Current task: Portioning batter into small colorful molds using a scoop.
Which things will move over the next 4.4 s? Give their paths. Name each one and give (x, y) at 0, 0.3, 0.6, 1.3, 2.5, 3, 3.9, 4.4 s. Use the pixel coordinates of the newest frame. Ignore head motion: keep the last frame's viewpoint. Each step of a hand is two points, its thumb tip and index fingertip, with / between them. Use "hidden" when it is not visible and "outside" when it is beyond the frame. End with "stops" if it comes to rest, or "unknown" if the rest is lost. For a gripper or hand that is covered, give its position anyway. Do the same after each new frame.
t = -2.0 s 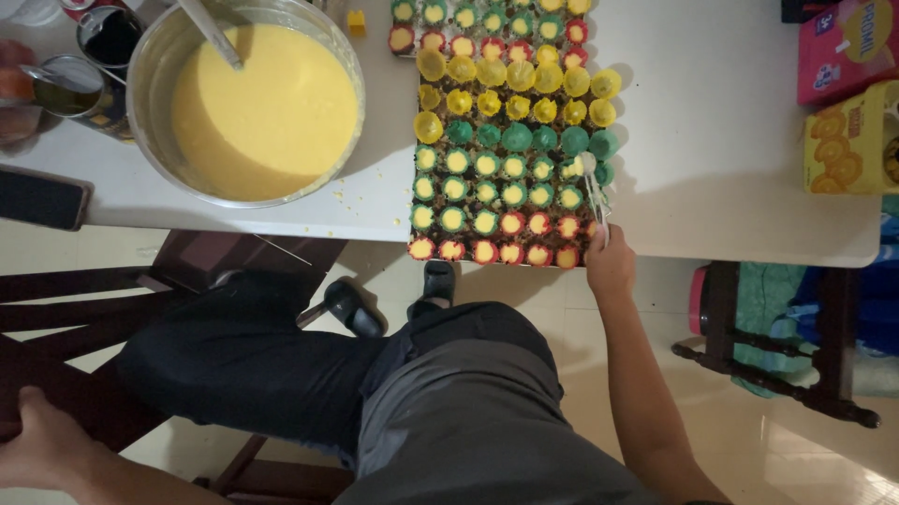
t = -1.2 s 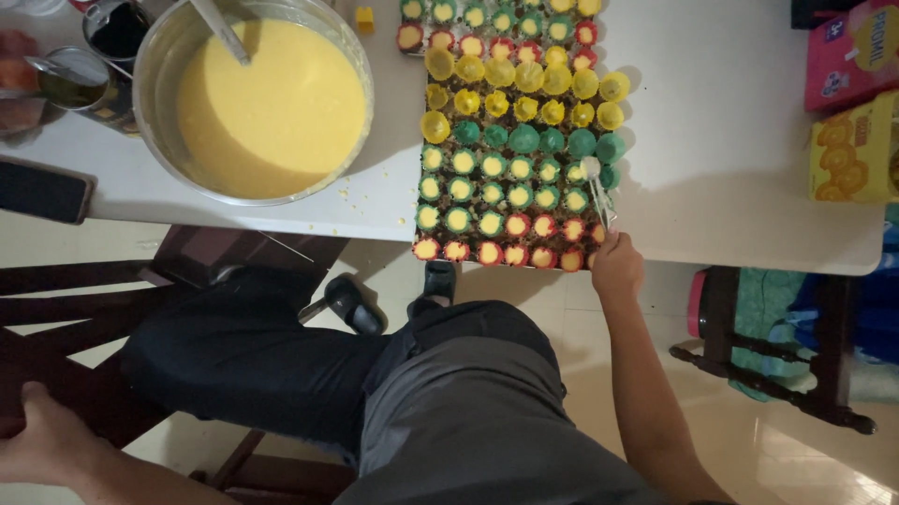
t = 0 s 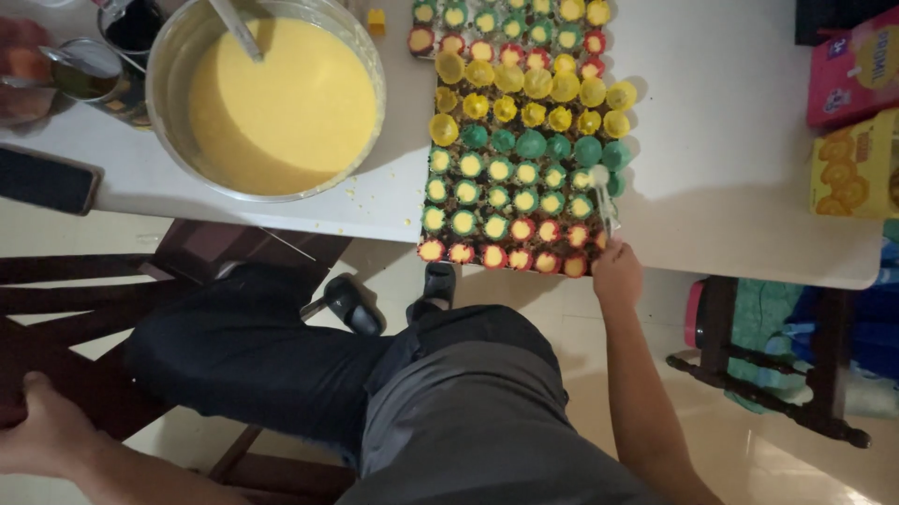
metal batter scoop: (607, 210) (615, 210) (607, 183) (273, 157) (293, 205) (292, 224) (297, 231) (302, 228)
left hand: (39, 383)/(5, 394) (52, 385)/(6, 394) (59, 393)/(13, 391) (33, 394)/outside (28, 391)/outside (23, 394)/outside stops
right hand: (614, 236)/(610, 246) (630, 232)/(603, 246) (626, 204)/(581, 206) (276, 149)/(322, 161) (327, 211)/(304, 234) (326, 233)/(307, 245) (333, 242)/(312, 254) (332, 237)/(311, 249)

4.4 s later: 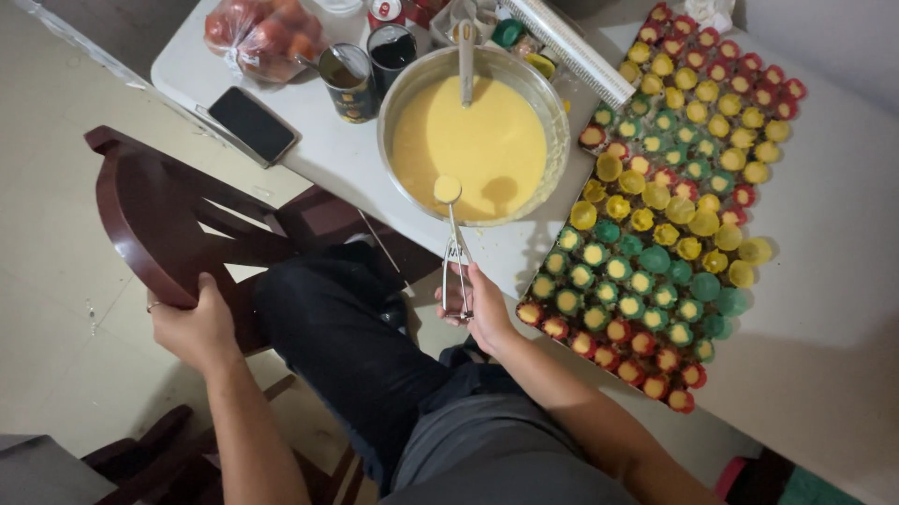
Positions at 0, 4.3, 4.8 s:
metal batter scoop: (454, 245) (726, 371) (729, 373)
left hand: (203, 278)/(172, 270) (176, 266)/(167, 264) unknown
right hand: (477, 263)/(449, 265) (729, 394)/(709, 383) (737, 400)/(706, 380)

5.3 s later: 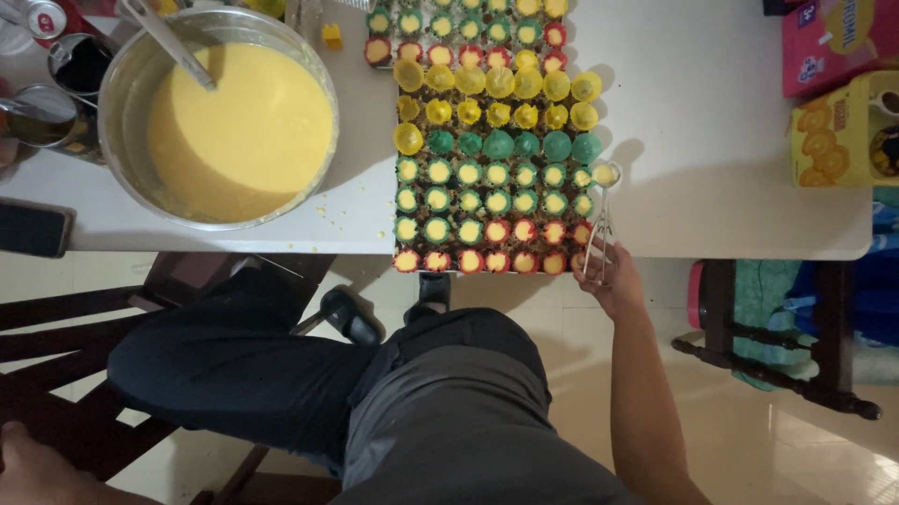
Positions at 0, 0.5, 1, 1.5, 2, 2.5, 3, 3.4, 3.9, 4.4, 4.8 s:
metal batter scoop: (603, 223) (600, 226) (605, 218) (606, 186) (609, 185) (608, 188) (610, 185) (609, 185) (610, 187) (599, 187) (609, 187)
left hand: outside (20, 434)/(18, 425) (18, 432)/(13, 429) (17, 422)/(10, 428) (29, 422)/(15, 417) (30, 427)/(11, 418) (37, 429)/(20, 423) (38, 430)/(23, 418) (22, 431)/(32, 445) (39, 424)/(36, 418) (32, 419)/(33, 417)
right hand: (619, 245)/(590, 240) (616, 245)/(589, 239) (621, 241)/(594, 236) (614, 200)/(602, 214) (613, 198)/(605, 219) (614, 200)/(602, 218) (619, 197)/(603, 220) (618, 194)/(604, 220) (624, 198)/(595, 214) (619, 201)/(581, 206) (618, 196)/(588, 214)

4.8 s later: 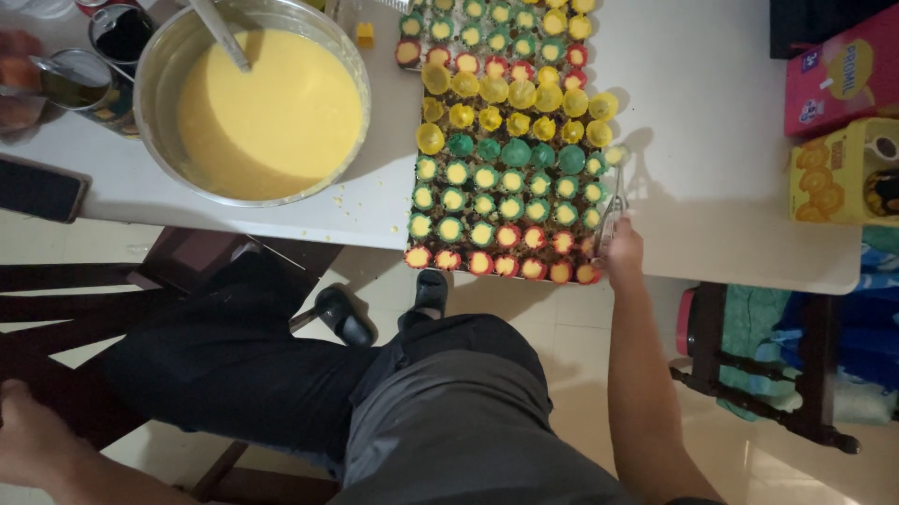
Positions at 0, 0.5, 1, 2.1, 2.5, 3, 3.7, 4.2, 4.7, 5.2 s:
metal batter scoop: (617, 203) (617, 203) (620, 205) (506, 157) (257, 151) (268, 171) (312, 206) (265, 167) (270, 176) (280, 190)
left hand: (18, 389)/(17, 388) (15, 400)/(24, 397) (19, 401)/(15, 410) (27, 395)/outside (36, 389)/outside (22, 395)/outside (29, 387)/outside (22, 388)/outside stops
right hand: (625, 213)/(594, 228) (612, 214)/(619, 227) (618, 217)/(621, 229) (534, 178)/(500, 187) (267, 149)/(302, 163) (273, 159)/(294, 171) (345, 213)/(320, 232) (294, 184)/(318, 206) (265, 166)/(289, 183) (325, 191)/(306, 220)

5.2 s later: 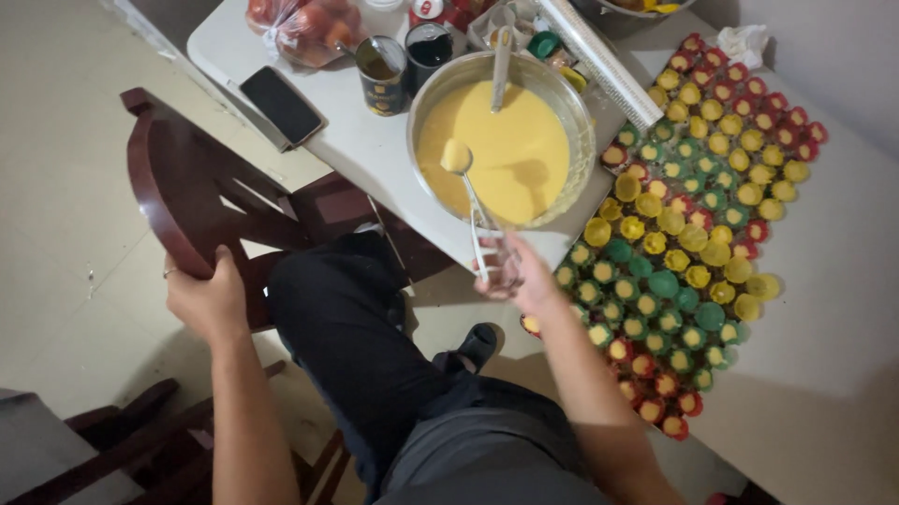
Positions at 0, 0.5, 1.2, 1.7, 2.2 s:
metal batter scoop: (476, 210) (464, 238) (474, 239) (487, 245) (486, 247)
right hand: (510, 230)/(478, 243) (485, 261)/(449, 257) (492, 259)/(456, 254) (504, 262)/(467, 257) (507, 268)/(468, 263)

